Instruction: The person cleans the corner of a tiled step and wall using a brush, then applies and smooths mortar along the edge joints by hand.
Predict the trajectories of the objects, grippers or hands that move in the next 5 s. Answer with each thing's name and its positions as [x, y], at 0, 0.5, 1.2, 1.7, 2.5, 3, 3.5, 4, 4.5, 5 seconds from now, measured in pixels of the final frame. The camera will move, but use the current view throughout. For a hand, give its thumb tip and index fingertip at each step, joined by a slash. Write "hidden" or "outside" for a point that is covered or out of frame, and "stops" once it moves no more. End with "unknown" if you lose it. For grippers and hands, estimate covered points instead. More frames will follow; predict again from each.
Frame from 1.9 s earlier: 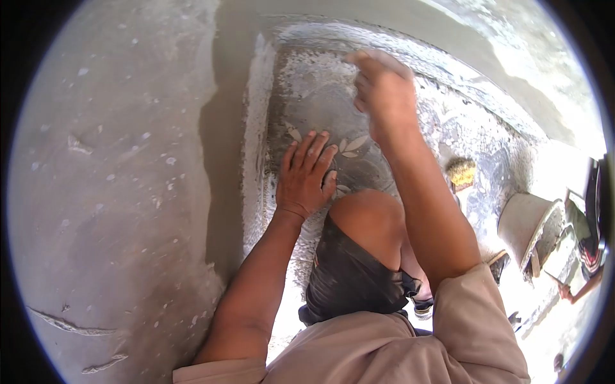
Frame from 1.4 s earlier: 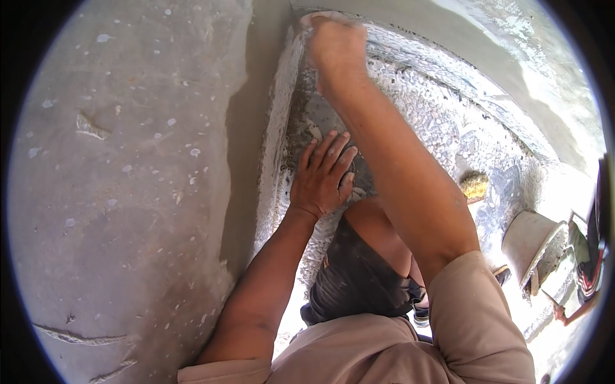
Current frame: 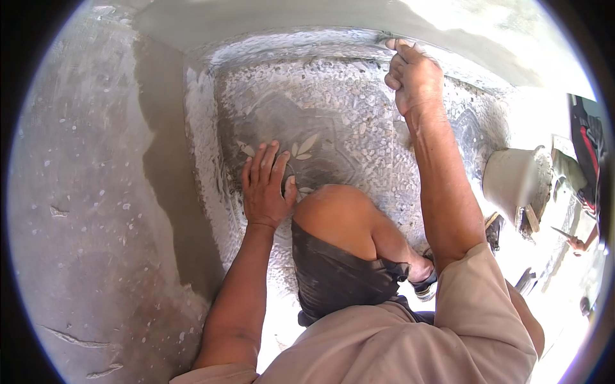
small thin scraping tool: [389, 43] [433, 139] [423, 214] [459, 177] [512, 93] [511, 91] [498, 81] [487, 76] [504, 90] [505, 87]
left hand: [287, 180]/[287, 154] [291, 176]/[293, 155] [423, 215]/[419, 208] [341, 143]/[329, 138] [307, 155]/[296, 127] stops
right hand: [399, 42]/[389, 44] [438, 141]/[430, 136] [433, 220]/[425, 217] [462, 176]/[456, 179] [510, 97]/[508, 94] [511, 97]/[511, 93] [496, 87]/[495, 84] [484, 82]/[482, 76] [500, 94]/[498, 89] [502, 91]/[500, 87]

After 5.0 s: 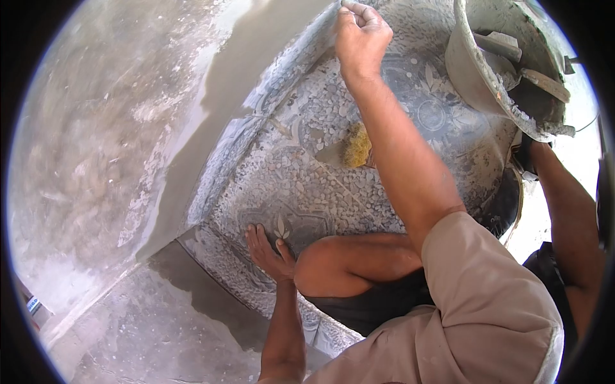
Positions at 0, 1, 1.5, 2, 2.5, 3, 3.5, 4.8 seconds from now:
small thin scraping tool: [341, 4] [277, 61] [249, 101] [223, 144] [223, 161] [220, 157] [217, 151] [258, 94]
right hand: [344, 13]/[342, 9] [279, 71]/[278, 67] [251, 111]/[251, 105] [225, 153]/[224, 148] [225, 164]/[224, 168] [224, 158]/[225, 162] [219, 151]/[220, 156] [261, 94]/[259, 95]

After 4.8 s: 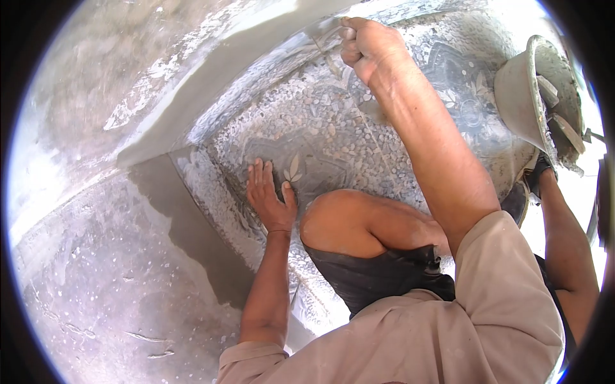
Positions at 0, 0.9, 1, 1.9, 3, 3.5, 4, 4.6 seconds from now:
small thin scraping tool: [341, 21] [394, 4] [422, 4] [303, 40] [347, 18] [365, 11] [444, 19] [437, 146]
left hand: [286, 182]/[269, 162] [286, 181]/[269, 162] [286, 180]/[269, 162] [286, 182]/[269, 162] [285, 181]/[268, 162] [286, 181]/[268, 162] [288, 181]/[271, 162] [437, 149]/[429, 143]
right hand: [346, 22]/[341, 23] [401, 6]/[400, 5] [419, 8]/[418, 6] [307, 41]/[307, 47] [356, 18]/[347, 17] [374, 11]/[367, 11] [445, 17]/[445, 19] [441, 163]/[435, 162]

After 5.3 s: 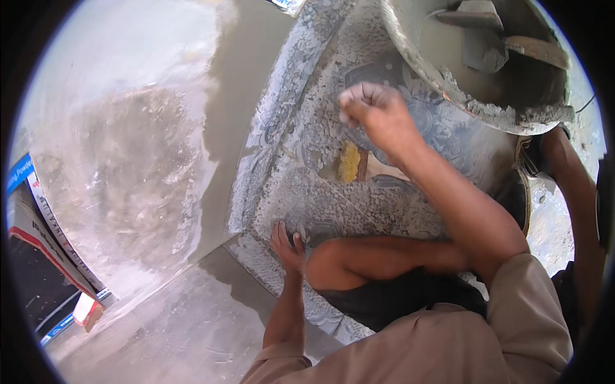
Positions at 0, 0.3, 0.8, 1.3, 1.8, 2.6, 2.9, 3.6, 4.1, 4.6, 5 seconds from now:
small thin scraping tool: [342, 97] [312, 31] [297, 27] [279, 57] [256, 115] [247, 156] [249, 126] [248, 129] [244, 141] [242, 165] [249, 127]
right hand: [342, 103]/[341, 107] [312, 34]/[314, 35] [298, 32]/[305, 28] [282, 65]/[286, 64] [260, 121]/[263, 122] [251, 158]/[250, 162] [255, 132]/[260, 139] [253, 135]/[257, 138] [250, 147]/[252, 149] [247, 164]/[248, 169] [253, 132]/[257, 132]

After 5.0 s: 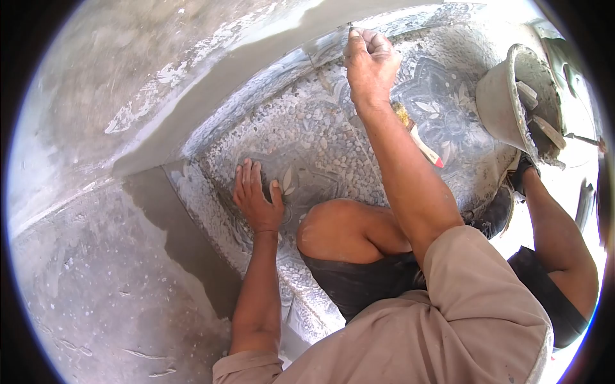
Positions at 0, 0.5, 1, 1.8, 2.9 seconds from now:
small thin scraping tool: [351, 27] [313, 45] [284, 61] [306, 53] [320, 124]
right hand: [353, 33]/[350, 37] [315, 52]/[312, 56] [284, 70]/[283, 72] [304, 63]/[300, 67] [324, 128]/[318, 127]

